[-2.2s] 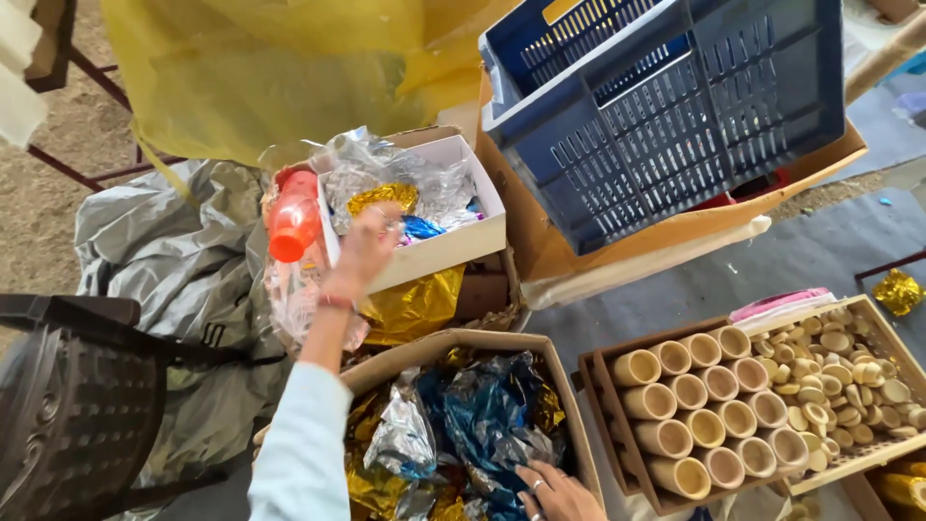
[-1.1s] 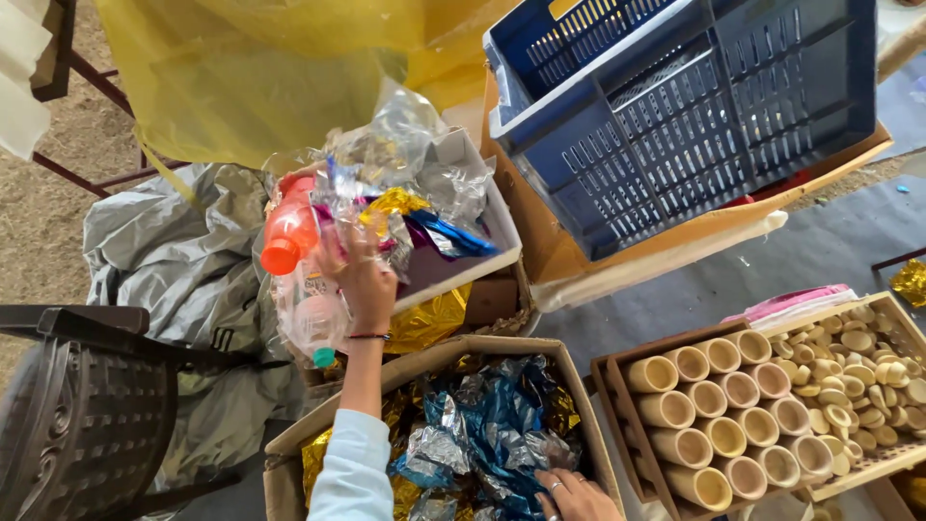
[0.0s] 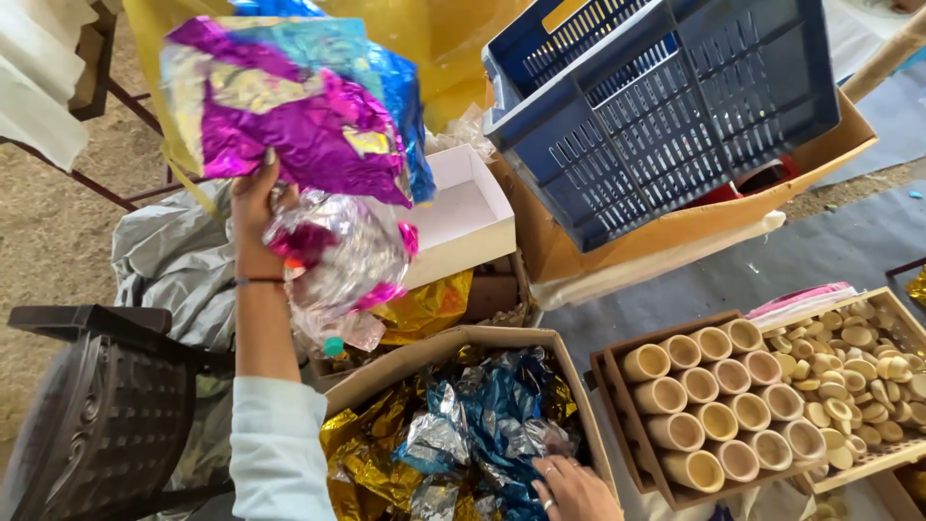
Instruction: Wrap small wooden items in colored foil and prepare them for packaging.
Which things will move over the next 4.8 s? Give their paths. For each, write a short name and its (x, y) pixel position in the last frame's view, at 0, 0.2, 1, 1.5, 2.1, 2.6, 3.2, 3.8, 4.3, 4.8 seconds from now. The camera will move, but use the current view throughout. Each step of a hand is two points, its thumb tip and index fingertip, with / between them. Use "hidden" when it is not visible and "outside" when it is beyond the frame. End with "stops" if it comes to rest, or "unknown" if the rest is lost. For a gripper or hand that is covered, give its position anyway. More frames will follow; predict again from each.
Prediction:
blue and silver foil sheet: (391, 104) (399, 163) (462, 496) stops
magenta and silver foil sheet: (307, 162) (303, 220) outside outside outside outside outside outside outside outside
small gold foil scrap: hidden hidden (501, 490) (484, 499) (350, 259) (339, 291) stops
left hand: (276, 162)/(279, 176) (261, 211)/(275, 233) outside/(481, 487) (499, 516)/(496, 484) (356, 289)/(339, 256) (443, 482)/(391, 453) (351, 519)/(372, 495) outside outside outside
right hand: (537, 485)/(535, 460) (537, 480)/(535, 454) (515, 499)/(517, 463) (503, 520)/(502, 501) outside (492, 516)/(490, 461) (481, 481)/(472, 431) outside outside outside

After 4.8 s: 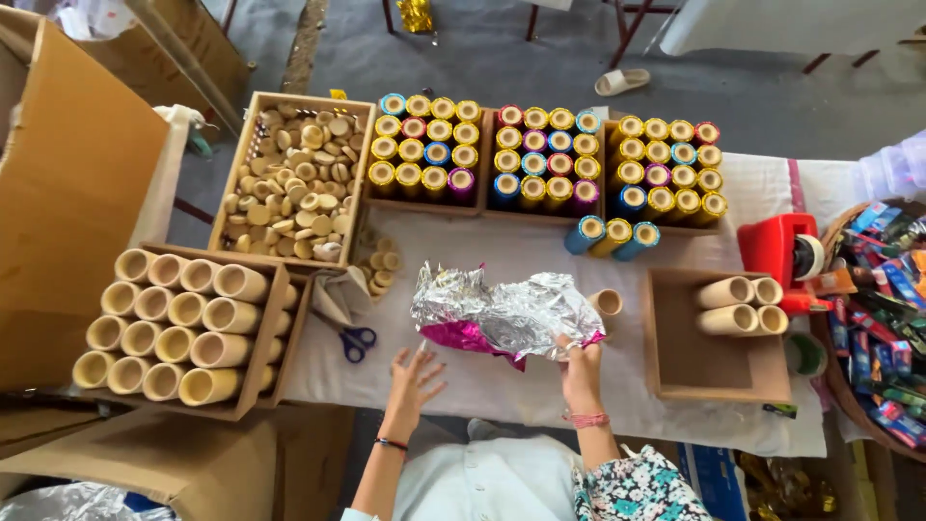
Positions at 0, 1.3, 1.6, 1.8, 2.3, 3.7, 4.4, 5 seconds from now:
blue and silver foil sheet: (80, 505) outside outside outside outside (506, 326) (495, 306) (499, 305)
magenta and silver foil sheet: (506, 314) hidden hidden outside (197, 457) hidden hidden hidden
left hand: (413, 346)/(409, 341) outside outside outside outside (457, 350)/(448, 335) (458, 331)/(460, 333) (530, 321)/(512, 273)

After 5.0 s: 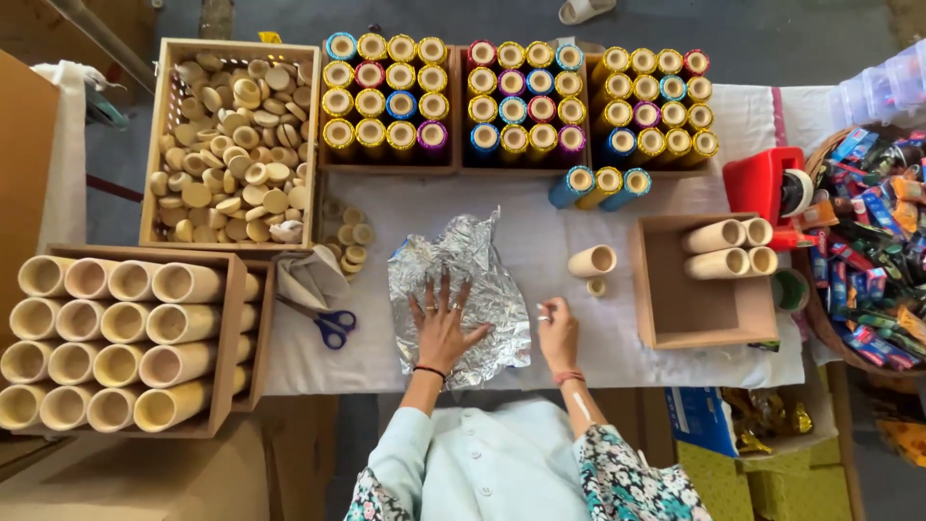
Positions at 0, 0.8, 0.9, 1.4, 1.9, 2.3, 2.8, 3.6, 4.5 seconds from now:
blue and silver foil sheet: (459, 304) (458, 310) (455, 311) (449, 303) (464, 300) (466, 297) (461, 296) (460, 332) (453, 363)
left hand: (491, 326)/(467, 277) (452, 314)/(422, 286) (468, 310)/(458, 278) (476, 272)/(481, 251) (484, 254)/(476, 218) (456, 258)/(438, 225) (488, 375)/(487, 335) (462, 315)/(438, 308) (400, 366)/(387, 370)
right hand: (538, 306)/(540, 304) (480, 275)/(497, 241) (480, 274)/(497, 241) (484, 275)/(499, 241) (492, 273)/(495, 239) (474, 257)/(477, 216) (479, 241)/(485, 196) (519, 296)/(513, 287) (507, 394)/(497, 391)

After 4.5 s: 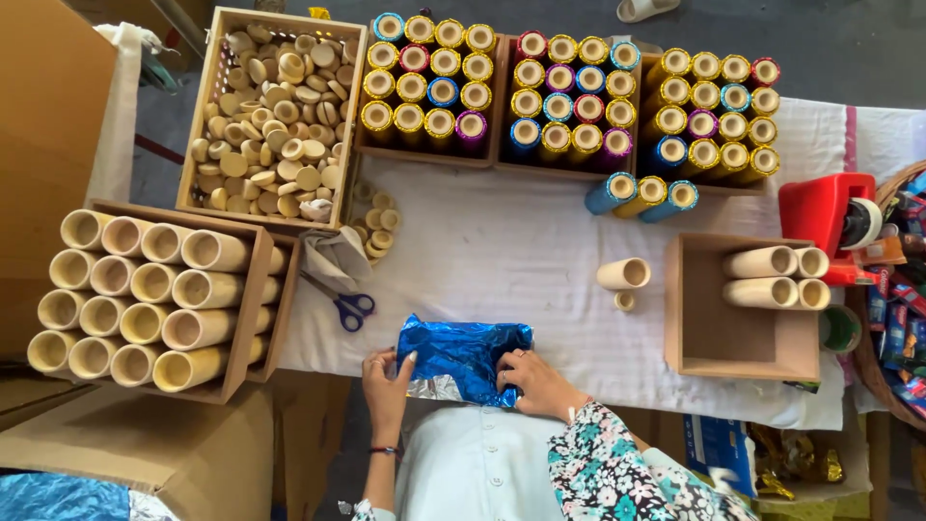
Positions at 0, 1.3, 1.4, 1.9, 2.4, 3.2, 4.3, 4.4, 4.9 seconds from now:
blue and silver foil sheet: (463, 359) (459, 310) (459, 307) (461, 310) (460, 311) stops
left hand: (410, 355)/(398, 357) (414, 328)/(406, 329) (413, 328)/(406, 329) (413, 329)/(404, 326) (413, 329)/(397, 322) (484, 338)/(478, 321) (470, 324)/(462, 296) stops
right hand: (513, 397)/(503, 393) (517, 347)/(512, 340) (517, 347)/(512, 340) (515, 353)/(516, 349) (499, 346)/(493, 331) (504, 357)/(482, 333) (542, 269)/(536, 275) (555, 270)/(547, 275) (537, 261)/(541, 256)

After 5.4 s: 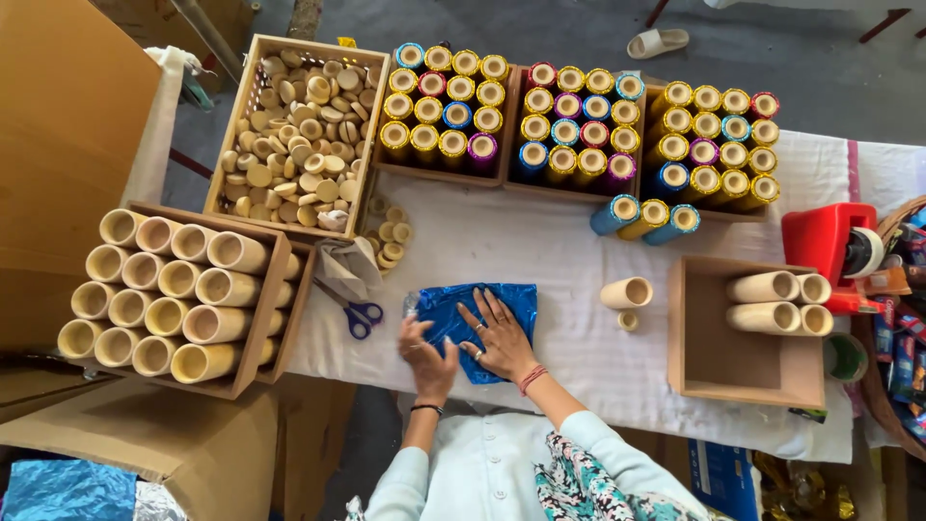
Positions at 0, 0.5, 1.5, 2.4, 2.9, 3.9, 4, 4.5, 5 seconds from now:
blue and silver foil sheet: (472, 330) (475, 326) (471, 328) (468, 331) (470, 330) (469, 329) (467, 330) (463, 329) (451, 325)
blue-handled scissors: (356, 314) (356, 314) (356, 314) (356, 314) (356, 314) (356, 314) (356, 314) (333, 319) (462, 325)
left hand: (450, 335)/(430, 319) (415, 278)/(414, 284) (469, 316)/(457, 284) (476, 333)/(456, 291) (486, 346)/(456, 293) (485, 344)/(456, 292) (485, 344)/(456, 292) (477, 347)/(445, 293) (465, 338)/(438, 290)
right hand: (464, 343)/(460, 303) (463, 345)/(461, 302) (476, 339)/(475, 298) (490, 323)/(497, 282) (530, 293)/(535, 283) (532, 291)/(540, 288) (543, 288)/(548, 287) (339, 337)/(359, 322) (488, 347)/(488, 336)

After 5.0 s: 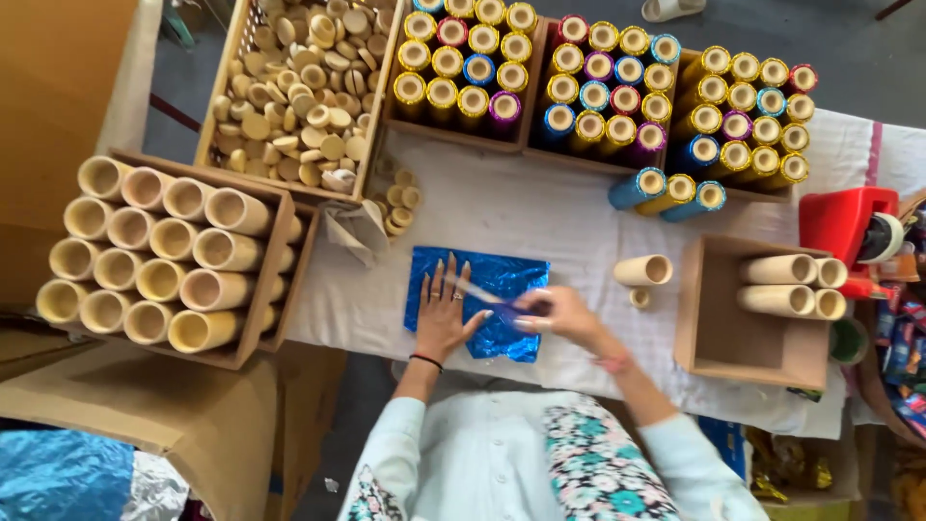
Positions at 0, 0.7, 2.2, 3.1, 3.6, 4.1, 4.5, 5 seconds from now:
blue-handled scissors: (499, 305) (620, 370) (575, 352) (554, 348) (548, 347) (536, 345) stops
right hand: (518, 327)/(516, 314) (637, 376)/(632, 377) (592, 358)/(595, 358) (570, 352)/(575, 357) (580, 355)/(577, 357) (548, 353)/(562, 354) (563, 349)/(558, 352) (543, 358)/(546, 363)

